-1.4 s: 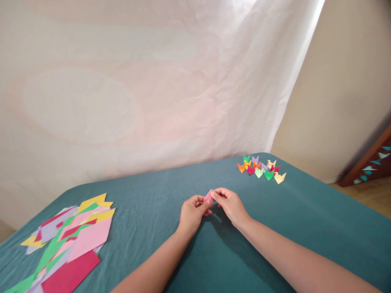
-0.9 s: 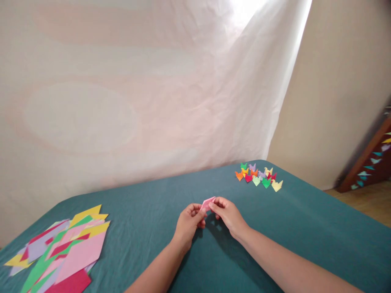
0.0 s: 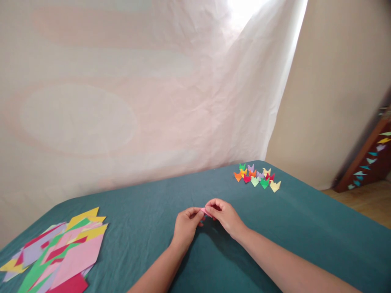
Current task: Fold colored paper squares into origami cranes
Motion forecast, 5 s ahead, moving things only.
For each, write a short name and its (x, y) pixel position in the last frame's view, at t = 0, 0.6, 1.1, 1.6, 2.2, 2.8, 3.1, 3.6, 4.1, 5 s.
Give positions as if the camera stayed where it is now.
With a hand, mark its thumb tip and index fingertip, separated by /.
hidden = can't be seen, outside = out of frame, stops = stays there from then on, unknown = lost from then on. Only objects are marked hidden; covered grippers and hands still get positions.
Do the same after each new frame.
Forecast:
pink origami crane: (206, 212) (206, 212) (206, 212) (209, 210) (205, 206) (207, 207) (208, 209) (205, 219) (205, 219) (204, 215)
left hand: (205, 212)/(207, 213) (205, 210)/(207, 214) (206, 209)/(206, 215) (207, 216)/(206, 223) (206, 212)/(208, 216) (210, 214)/(213, 220) (209, 212)/(209, 211) (207, 212)/(207, 217) (207, 212)/(208, 217) (204, 209)/(205, 211)
right hand: (207, 208)/(207, 210) (206, 210)/(206, 213) (206, 212)/(205, 209) (206, 211)/(206, 210) (207, 208)/(205, 212) (207, 208)/(207, 213) (208, 210)/(208, 216) (204, 219)/(208, 225) (205, 219)/(208, 226) (208, 209)/(206, 213)

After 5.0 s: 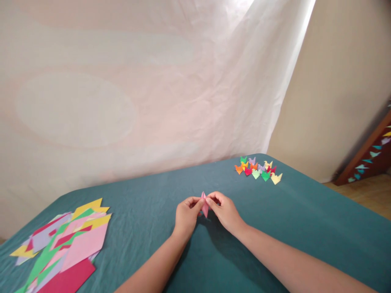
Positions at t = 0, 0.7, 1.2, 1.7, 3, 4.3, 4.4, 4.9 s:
pink origami crane: (205, 205) (207, 208) (208, 207) (206, 206) (207, 203) (206, 199) stops
left hand: (204, 200)/(206, 202) (205, 204)/(207, 206) (206, 204)/(208, 208) (208, 200)/(209, 207) (209, 201)/(209, 209) (209, 201)/(209, 208) (208, 199)/(212, 206) (207, 201)/(208, 210)

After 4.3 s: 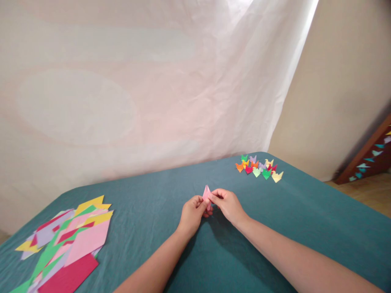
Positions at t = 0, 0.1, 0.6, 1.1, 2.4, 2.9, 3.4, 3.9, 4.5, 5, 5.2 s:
pink origami crane: (207, 196) (208, 195) (208, 194) (207, 199) (210, 204) (210, 207) (210, 205) (210, 208) (206, 207) (199, 202) (200, 196)
left hand: (210, 198)/(211, 205) (209, 197)/(213, 203) (208, 198)/(209, 207) (209, 201)/(208, 203) (207, 198)/(209, 204) (209, 199)/(209, 204) (210, 202)/(211, 203) (209, 204)/(211, 213) (204, 204)/(207, 210) (200, 199)/(198, 195) (201, 199)/(203, 199)
right hand: (210, 195)/(210, 201) (212, 193)/(210, 198) (211, 194)/(210, 198) (210, 198)/(207, 198) (209, 198)/(209, 199) (208, 199)/(208, 200) (208, 196)/(207, 199) (209, 197)/(208, 201) (208, 199)/(207, 202) (204, 202)/(207, 209) (206, 198)/(207, 204)

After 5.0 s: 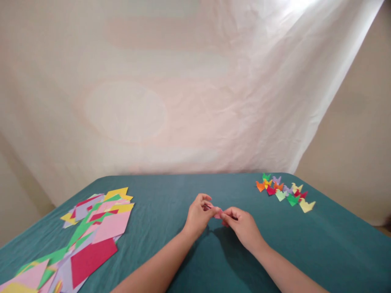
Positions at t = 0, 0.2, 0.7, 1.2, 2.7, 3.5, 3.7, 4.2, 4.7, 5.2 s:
pink origami crane: (217, 212) (219, 207) (212, 206) (222, 217) (224, 217) (221, 213) (222, 213) (222, 212) stops
left hand: (218, 210)/(217, 205) (221, 210)/(222, 210) (215, 201)/(216, 209) (225, 210)/(224, 223) (228, 213)/(226, 219) (222, 210)/(222, 217) (222, 210)/(222, 217) (222, 209)/(222, 218) (222, 211)/(222, 217) (222, 209)/(221, 214)
right hand: (222, 214)/(224, 222) (225, 210)/(225, 217) (218, 220)/(218, 226) (227, 209)/(223, 217) (229, 211)/(227, 215) (227, 212)/(226, 217) stops

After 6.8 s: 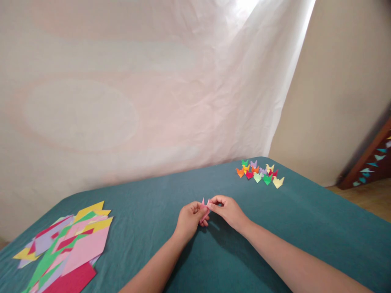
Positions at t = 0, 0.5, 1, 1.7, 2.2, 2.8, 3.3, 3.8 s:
pink origami crane: (205, 208) (204, 209) (204, 208) (205, 207) (204, 205) (206, 203) (209, 199) (206, 206)
left hand: (209, 207)/(207, 212) (207, 205)/(207, 214) (206, 205)/(207, 212) (206, 205)/(206, 213) (205, 204)/(204, 213) (209, 206)/(207, 211) (209, 206)/(207, 209) (207, 206)/(205, 204)

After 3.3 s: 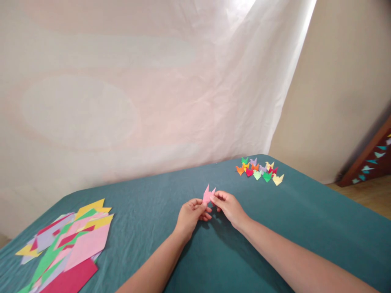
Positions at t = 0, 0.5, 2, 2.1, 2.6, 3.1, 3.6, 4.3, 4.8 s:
pink origami crane: (208, 196) (206, 204) stops
left hand: (208, 203)/(207, 206) (207, 203)/(205, 201) (202, 198)/(203, 201) (202, 198)/(203, 201) (204, 200)/(203, 202) stops

